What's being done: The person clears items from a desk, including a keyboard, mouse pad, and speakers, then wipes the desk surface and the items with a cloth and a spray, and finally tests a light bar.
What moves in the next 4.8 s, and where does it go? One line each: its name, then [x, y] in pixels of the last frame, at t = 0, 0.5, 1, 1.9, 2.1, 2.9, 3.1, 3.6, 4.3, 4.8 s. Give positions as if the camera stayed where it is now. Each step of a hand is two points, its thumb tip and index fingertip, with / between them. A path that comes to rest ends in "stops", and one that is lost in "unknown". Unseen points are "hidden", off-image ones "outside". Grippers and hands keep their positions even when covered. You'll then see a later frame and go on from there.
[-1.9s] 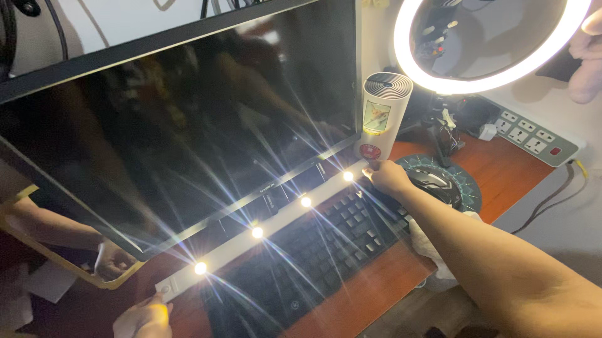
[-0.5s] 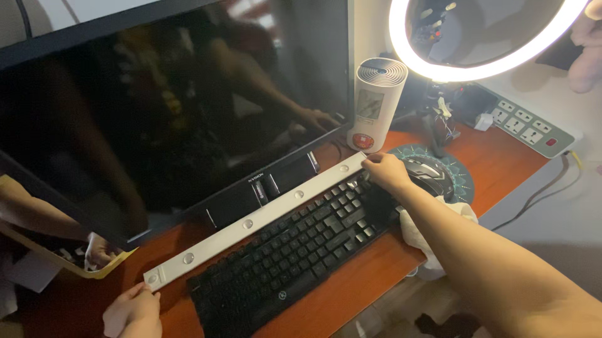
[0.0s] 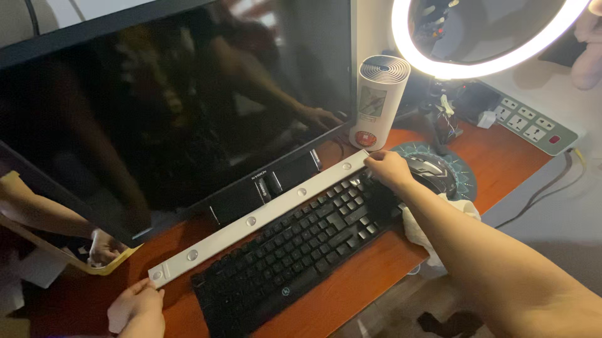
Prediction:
white cleaning cloth: [423, 233] [423, 233] [423, 226] [361, 176] [370, 181] outside [249, 331] outside outside [447, 252]
left hand: [150, 284]/[151, 283] [150, 284]/[150, 279] [177, 315]/[161, 302] outside/[210, 283] outside/[221, 279] outside/[211, 329] outside outside outside outside
right hand: [367, 161]/[370, 158] [369, 161]/[371, 159] [423, 223]/[427, 200] [352, 185]/[351, 172] [372, 190]/[372, 182] [254, 318]/[238, 318] [240, 334]/[213, 327] outside outside [478, 279]/[475, 269]

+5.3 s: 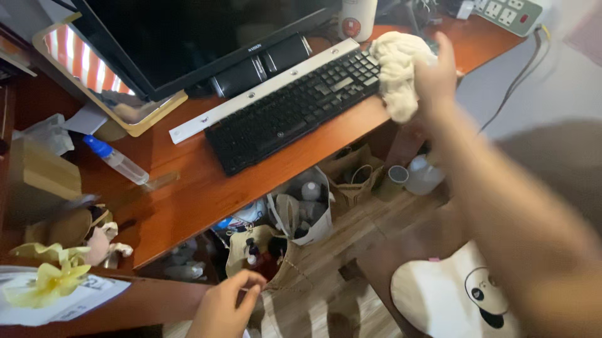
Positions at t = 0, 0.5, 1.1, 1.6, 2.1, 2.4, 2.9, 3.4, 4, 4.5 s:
white cleaning cloth: [400, 71] [377, 99] hidden hidden hidden hidden hidden hidden hidden hidden
brown paper bag with twisted handles: [261, 255] [261, 255] [261, 255] [281, 299] outside outside outside outside outside outside
white bag holding bottles: [301, 207] [301, 207] [301, 207] [301, 207] [301, 207] [301, 207] [301, 207] [307, 194] [312, 240] [304, 311]
small translucent plastic pouch: [287, 213] [287, 213] [287, 213] [287, 213] [287, 213] [287, 213] [287, 213] [287, 213] [287, 213] [320, 292]
left hand: [257, 285]/[260, 278] [223, 255]/[218, 253] [227, 249]/[224, 251] [286, 287]/[280, 288] outside outside/[298, 336] [293, 277]/[293, 275] [293, 207]/[296, 197] [284, 255]/[282, 259] [284, 316]/[283, 317]
right hand: [437, 57]/[459, 43] [277, 291]/[276, 284] [271, 287]/[279, 283] [294, 280]/[282, 285] [362, 333]/[357, 333] outside outside [306, 247]/[311, 242] [336, 297]/[334, 295] [341, 321]/[341, 313]

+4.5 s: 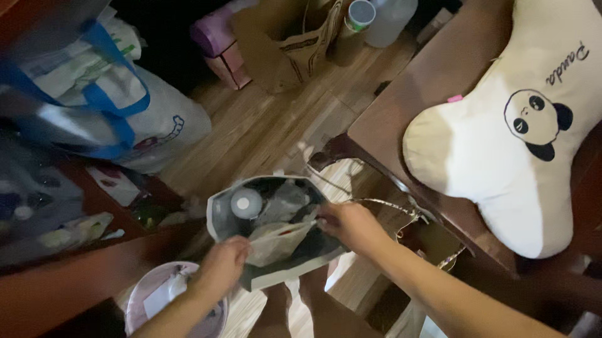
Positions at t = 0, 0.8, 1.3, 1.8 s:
small translucent plastic pouch: [279, 240] [304, 228] [295, 227] [272, 274]
left hand: [246, 248]/[247, 247] [318, 207]/[316, 201] [255, 233]/[253, 228] [232, 296]/[248, 282]
right hand: [327, 231]/[325, 220] [319, 211]/[317, 212] [336, 214]/[332, 215] [291, 265]/[286, 275]

